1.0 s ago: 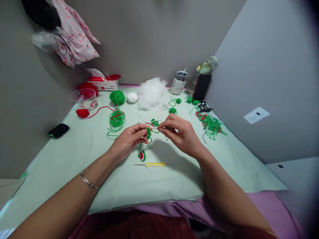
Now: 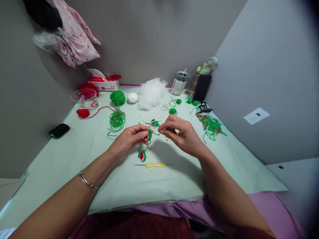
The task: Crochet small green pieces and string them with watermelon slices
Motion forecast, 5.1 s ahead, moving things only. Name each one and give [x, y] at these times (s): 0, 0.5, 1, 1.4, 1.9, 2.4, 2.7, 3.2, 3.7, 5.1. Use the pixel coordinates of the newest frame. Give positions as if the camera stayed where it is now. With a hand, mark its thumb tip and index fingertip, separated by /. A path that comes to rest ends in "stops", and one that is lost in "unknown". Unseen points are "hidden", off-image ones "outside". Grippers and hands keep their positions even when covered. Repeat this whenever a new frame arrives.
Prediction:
crocheted watermelon slice: [149, 135] [149, 137] [150, 137] [151, 138] [150, 142] [151, 145] [150, 139] [148, 136] [148, 139] [147, 131]
yarn needle: [156, 130] [156, 131] [153, 133] [150, 131] [153, 129] [155, 126] [209, 94] [156, 130] [156, 134] [154, 130]
left hand: [152, 132]/[152, 132] [152, 133]/[152, 133] [153, 134]/[154, 135] [153, 135]/[152, 136] [154, 136]/[152, 139] [156, 140]/[154, 143] [153, 137]/[151, 138] [151, 133]/[151, 137] [152, 136]/[150, 141] [151, 133]/[150, 131]
right hand: [161, 130]/[159, 134] [160, 131]/[159, 134] [155, 132]/[154, 135] [155, 132]/[150, 132] [152, 134]/[148, 138] [156, 126]/[156, 131] [201, 97]/[200, 107] [164, 128]/[161, 132] [164, 130]/[160, 136] [158, 130]/[154, 132]

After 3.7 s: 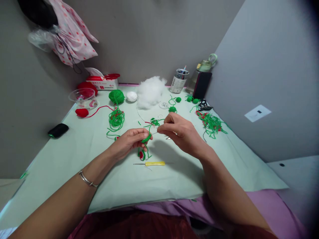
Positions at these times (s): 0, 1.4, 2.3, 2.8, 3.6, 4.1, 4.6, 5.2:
crocheted watermelon slice: [147, 138] [146, 130] [146, 129] [146, 131] [148, 137] [146, 136] [149, 139] [147, 137]
yarn needle: [155, 133] [153, 129] [151, 129] [149, 128] [151, 134] [150, 129] [156, 122] [178, 111]
left hand: [151, 135]/[149, 141] [150, 132]/[149, 130] [150, 131]/[150, 131] [151, 133]/[151, 134] [156, 142]/[153, 142] [154, 140]/[149, 140] [157, 144]/[157, 145] [154, 141]/[151, 144]
right hand: [163, 129]/[159, 135] [157, 129]/[153, 131] [154, 131]/[152, 132] [152, 131]/[148, 131] [153, 134]/[153, 138] [151, 132]/[152, 136] [157, 122]/[160, 125] [176, 109]/[180, 112]

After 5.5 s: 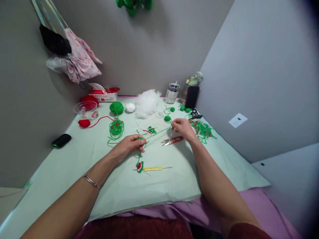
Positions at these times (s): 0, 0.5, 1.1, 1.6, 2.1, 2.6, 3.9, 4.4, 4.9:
orange thread snips: [172, 141] [172, 141] [163, 133] [151, 135] [150, 133] [169, 156] stops
crocheted watermelon slice: [141, 139] [139, 137] [139, 135] [140, 135] [140, 135] [141, 135] [142, 159] stops
left hand: [147, 142]/[145, 144] [144, 137]/[143, 137] [144, 137]/[145, 132] [144, 136]/[146, 131] [144, 136]/[146, 132] [143, 135]/[145, 130] [140, 134]/[138, 134] [144, 137]/[142, 137] [145, 154]/[144, 149]
right hand: [171, 125]/[172, 127] [174, 132]/[173, 132] [163, 129]/[160, 135] [151, 135]/[151, 140] [154, 132]/[154, 139] [175, 125]/[172, 127] [148, 137]/[148, 136] [140, 144]/[142, 144] [156, 135]/[157, 136]

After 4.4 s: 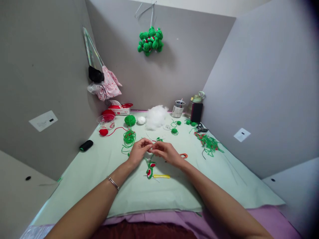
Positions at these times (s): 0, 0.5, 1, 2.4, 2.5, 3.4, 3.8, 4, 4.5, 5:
black thread spool: [86, 145] [86, 145] [86, 145] [95, 144] [96, 144] [140, 133] [129, 128] [138, 135] [153, 139] [152, 143]
crocheted watermelon slice: [152, 165] [152, 165] [149, 158] [148, 155] [148, 155] [150, 151] hidden hidden hidden hidden
crocheted watermelon slice: [149, 173] [149, 173] [152, 163] [152, 161] [152, 161] hidden hidden hidden hidden hidden
left hand: [155, 145]/[153, 145] [156, 160]/[155, 155] [151, 152]/[151, 152] [98, 146]/[100, 140] [99, 146]/[100, 139] [138, 130]/[138, 128] [127, 126]/[127, 125] [136, 130]/[135, 130] [145, 135]/[147, 138] [150, 138]/[151, 141]
right hand: [151, 151]/[153, 152] [165, 144]/[166, 145] [165, 146]/[167, 147] [172, 145]/[169, 145] [174, 145]/[171, 145] [150, 162]/[144, 155] [140, 158]/[135, 152] [139, 156]/[137, 154] [156, 139]/[153, 138] [154, 143]/[151, 141]

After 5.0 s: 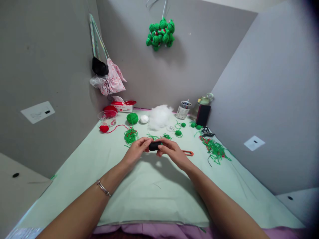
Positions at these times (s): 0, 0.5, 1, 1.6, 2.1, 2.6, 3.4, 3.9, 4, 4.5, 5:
black thread spool: [155, 145] [160, 142] [180, 133] [172, 149] [153, 157] [108, 154] [110, 162] [97, 160] [104, 163] [95, 166] [68, 164]
left hand: [153, 140]/[154, 142] [147, 137]/[145, 140] [131, 131]/[131, 135] [142, 153]/[150, 150] [146, 156]/[146, 175] [101, 152]/[95, 168] [103, 156]/[95, 174] [86, 162]/[84, 179] [94, 161]/[91, 182] [88, 163]/[76, 181] [63, 167]/[49, 178]
right hand: [158, 145]/[154, 142] [163, 141]/[160, 139] [184, 131]/[180, 132] [177, 146]/[171, 148] [175, 164]/[172, 170] [267, 169]/[261, 169] [173, 167]/[170, 177] [182, 155]/[178, 148] [166, 160]/[162, 147] [174, 164]/[170, 175] [180, 164]/[171, 155]

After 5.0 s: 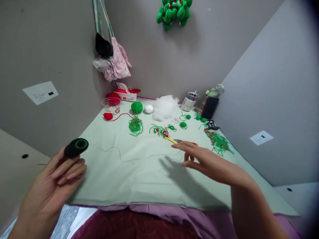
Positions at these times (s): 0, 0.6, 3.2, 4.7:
black thread spool: [76, 148] [108, 151] [207, 144] [231, 144]
left hand: [71, 151]/[59, 161] [102, 146]/[92, 166] [112, 139]/[110, 142] [93, 130]/[89, 122]
right hand: [189, 153]/[180, 145] [153, 157]/[147, 165] [217, 143]/[210, 146] [239, 146]/[246, 159]

